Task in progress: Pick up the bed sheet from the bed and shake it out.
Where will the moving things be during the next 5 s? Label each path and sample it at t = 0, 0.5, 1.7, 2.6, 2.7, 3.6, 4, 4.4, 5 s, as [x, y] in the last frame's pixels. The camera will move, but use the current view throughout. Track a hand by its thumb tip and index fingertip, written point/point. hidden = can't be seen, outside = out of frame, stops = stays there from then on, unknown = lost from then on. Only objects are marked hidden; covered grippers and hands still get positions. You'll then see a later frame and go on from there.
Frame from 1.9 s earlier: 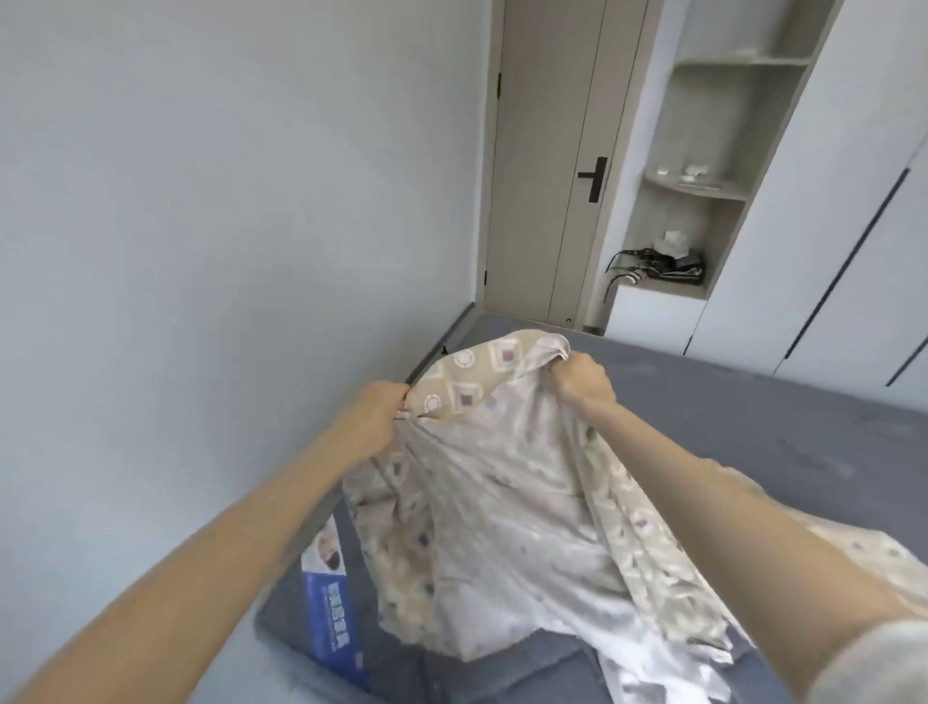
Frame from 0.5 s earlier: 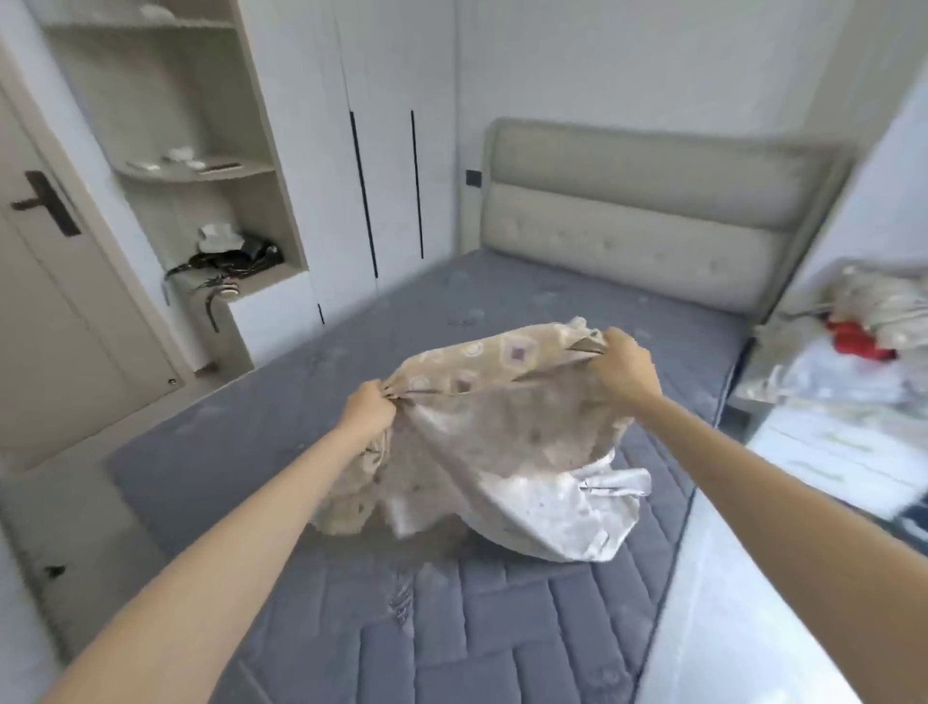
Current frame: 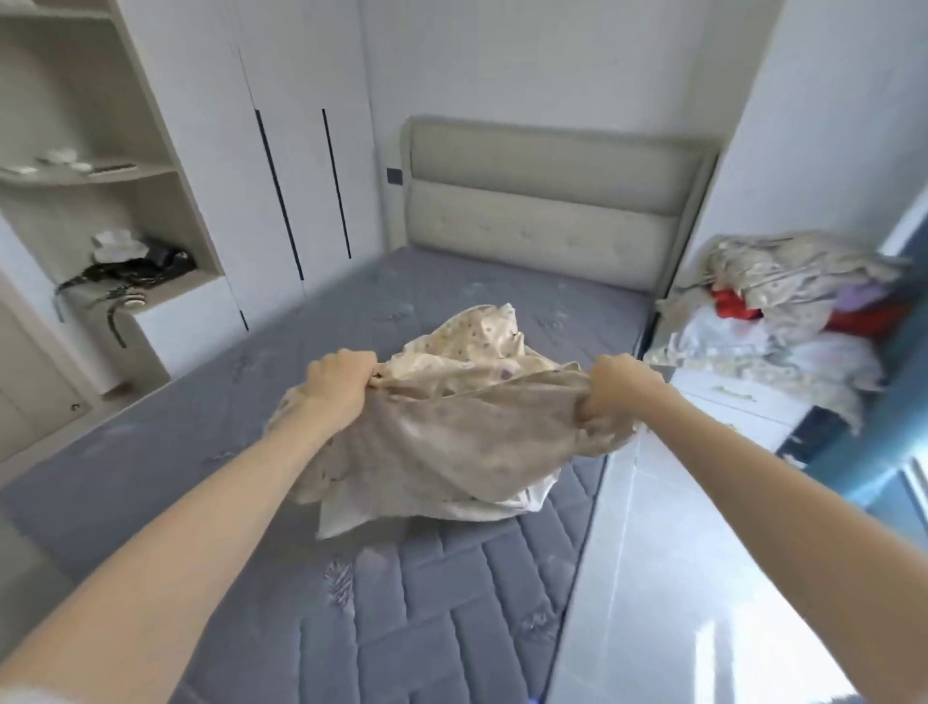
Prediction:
beige patterned bed sheet: [457, 421] [500, 454] [386, 397] [399, 438] [401, 442] [286, 376] [251, 348] [202, 332] [104, 309]
left hand: [339, 379]/[360, 381] [412, 482]/[417, 482] [336, 299]/[345, 274] [307, 479]/[301, 479] [309, 482]/[303, 479] [171, 354]/[173, 362] [103, 339]/[111, 338] [50, 343]/[55, 328] [7, 313]/[1, 295]
right hand: [579, 413]/[599, 398] [613, 547]/[609, 519] [418, 399]/[439, 389] [480, 532]/[470, 521] [482, 550]/[478, 544] [252, 434]/[266, 441] [220, 393]/[229, 394] [188, 379]/[193, 377] [99, 359]/[102, 354]

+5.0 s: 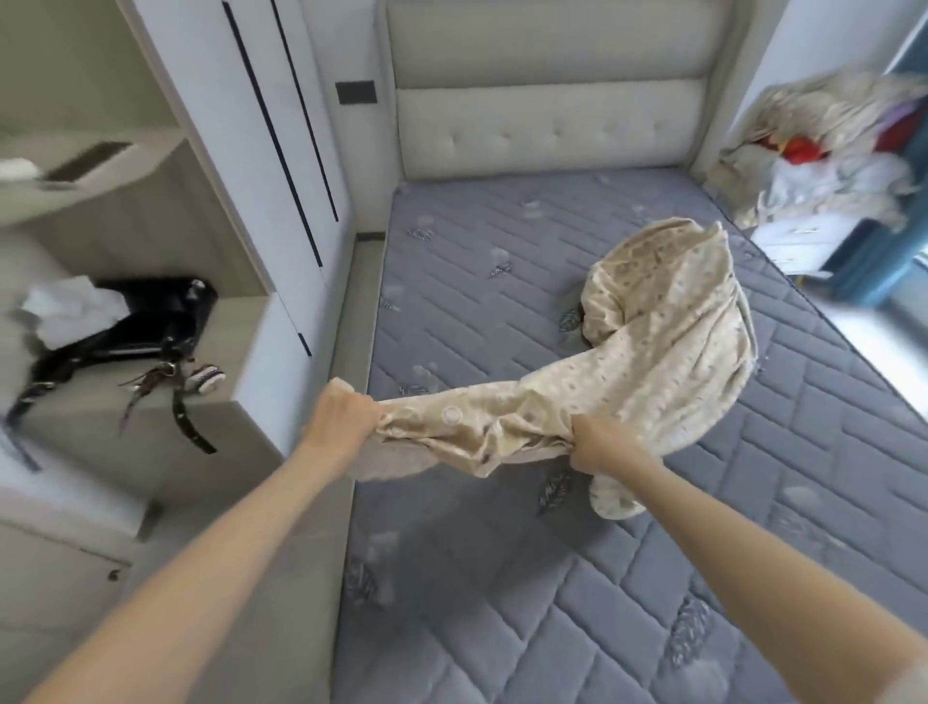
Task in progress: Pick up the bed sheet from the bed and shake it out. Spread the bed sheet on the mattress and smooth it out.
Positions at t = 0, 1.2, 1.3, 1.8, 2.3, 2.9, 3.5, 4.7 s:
beige patterned bed sheet: [645, 370] [405, 457] [405, 482] [428, 590] [423, 640] [452, 544] [490, 416] [620, 372]
left hand: [335, 472]/[345, 445] [220, 486]/[268, 473] [211, 528]/[257, 522] outside outside [267, 578]/[283, 587] [354, 359]/[365, 368] [552, 314]/[551, 322]
right hand: [576, 453]/[577, 444] [387, 602]/[379, 593] [383, 630]/[381, 615] outside outside outside [393, 466]/[404, 466] [553, 354]/[565, 353]

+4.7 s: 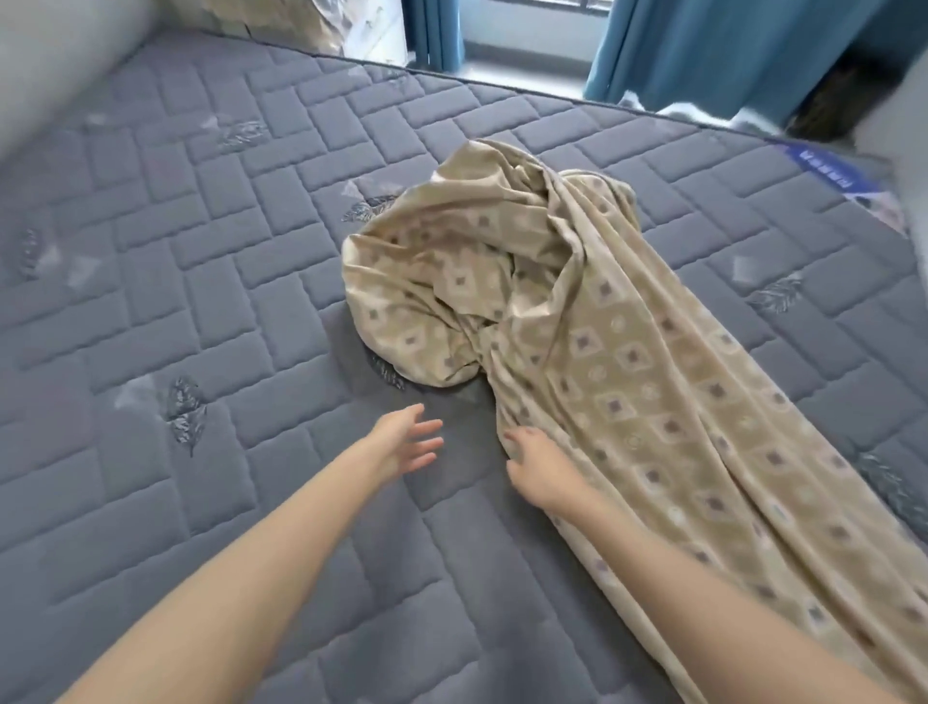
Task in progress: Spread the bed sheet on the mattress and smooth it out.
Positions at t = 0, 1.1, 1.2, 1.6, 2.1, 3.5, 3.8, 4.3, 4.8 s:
beige patterned bed sheet: [624, 377] [583, 308] [575, 294] [529, 337] [586, 446] [660, 691] outside outside outside
left hand: [423, 410]/[425, 414] [394, 294]/[392, 281] [375, 244]/[379, 229] [349, 19]/[296, 32] [485, 520]/[476, 566] [327, 424]/[215, 482] [161, 501]/[246, 405] [65, 411]/[111, 396] outside
right hand: [514, 461]/[504, 429] [581, 364]/[582, 354] [598, 346]/[590, 331] [702, 258]/[655, 288] [769, 368]/[738, 352] [289, 642]/[397, 528] [339, 658]/[308, 616] outside outside

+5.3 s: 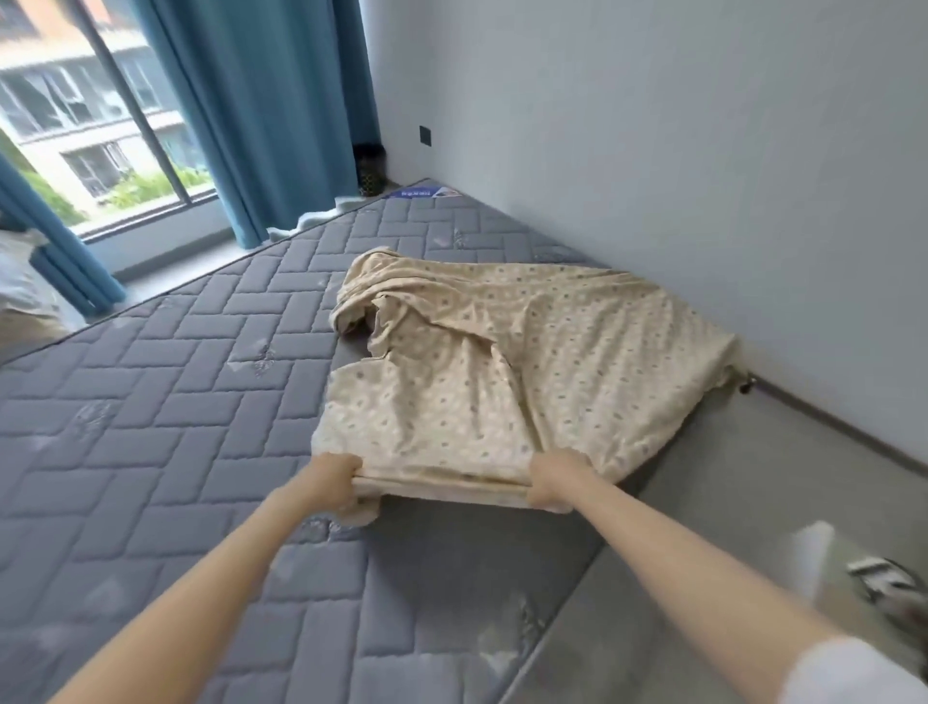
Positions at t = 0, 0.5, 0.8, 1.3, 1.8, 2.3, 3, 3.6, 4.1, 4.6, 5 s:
beige patterned bed sheet: [515, 370] [486, 410] [421, 469] [391, 549] [314, 601] outside outside outside outside [361, 687] [389, 649]
left hand: [361, 487]/[351, 488] [360, 593]/[341, 565] [241, 616]/[246, 632] outside outside outside outside outside outside outside outside
right hand: [534, 495]/[537, 481] [441, 606]/[447, 541] [415, 662]/[419, 660] outside outside outside outside outside outside outside outside

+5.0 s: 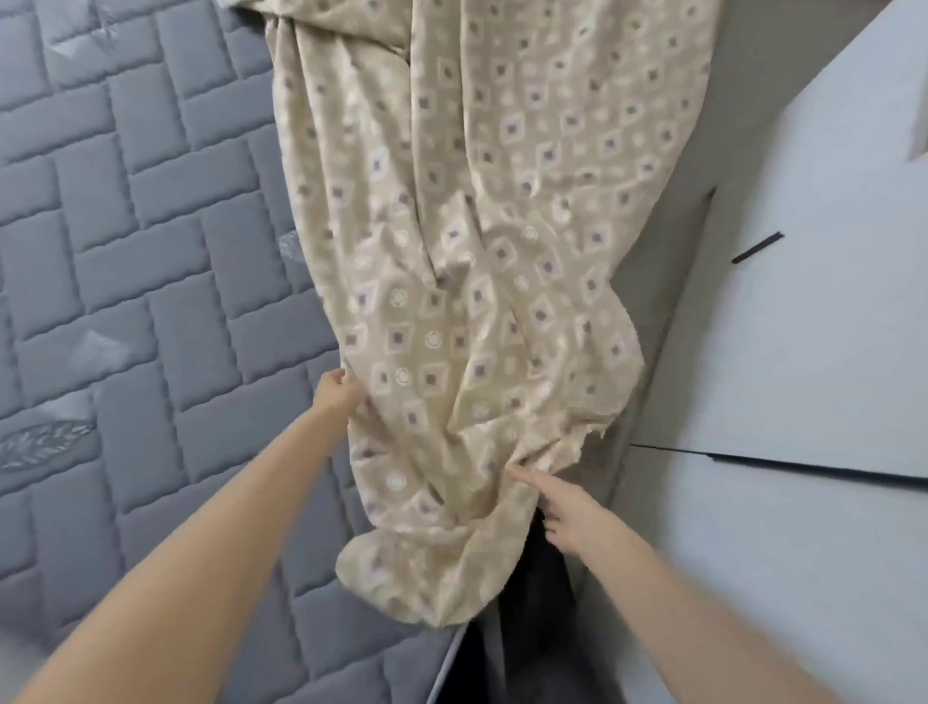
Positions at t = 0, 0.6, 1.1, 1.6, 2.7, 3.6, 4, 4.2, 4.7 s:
beige patterned bed sheet: [478, 247] [468, 257] [431, 191] [405, 238] [408, 350] [380, 370] [382, 383] [387, 369] [387, 380]
left hand: [358, 389]/[371, 390] [366, 332]/[369, 336] [242, 329]/[257, 322] [161, 489]/[178, 498] [214, 582]/[189, 594] [197, 589]/[202, 570] [140, 615]/[188, 536] [183, 651]/[222, 633] [156, 653]/[183, 636]
right hand: [498, 467]/[532, 483] [539, 481]/[532, 489] [482, 427]/[512, 455] [526, 582]/[609, 498] [490, 619]/[510, 581] [390, 645]/[378, 641] outside [398, 691]/outside outside

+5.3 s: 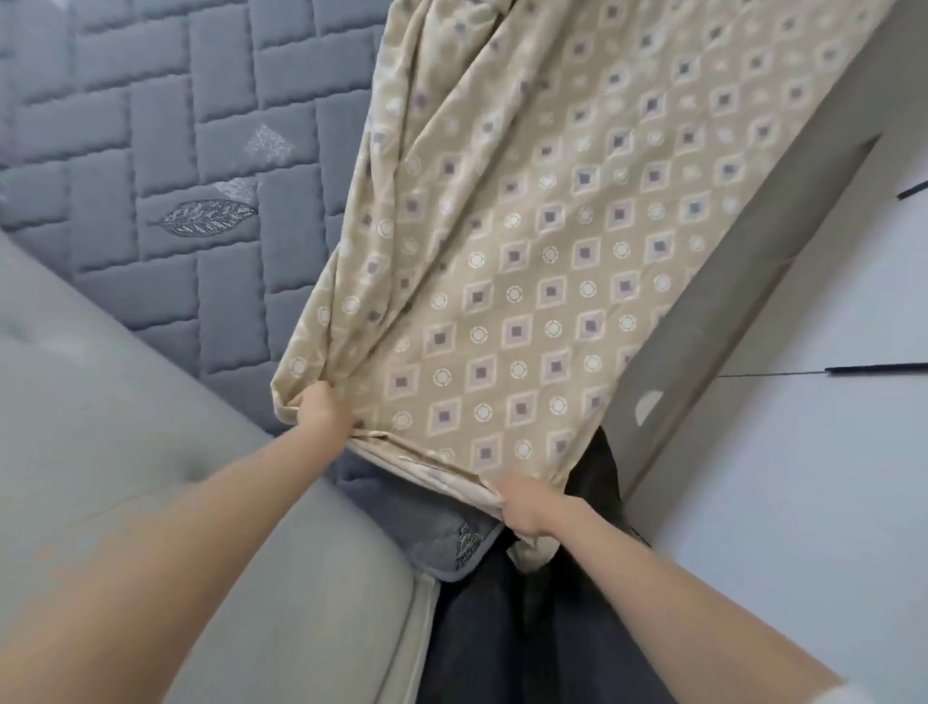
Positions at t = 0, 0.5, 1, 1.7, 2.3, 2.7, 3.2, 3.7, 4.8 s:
beige patterned bed sheet: [544, 218] [523, 248] [534, 223] [570, 86] stops
left hand: [313, 418]/[319, 417] [306, 442]/[304, 428] [329, 415]/[332, 415] [508, 56]/[517, 63] outside outside outside outside outside
right hand: [511, 510]/[494, 491] [486, 527]/[472, 518] [463, 534]/[487, 496] [671, 135]/[648, 143] outside outside outside outside outside

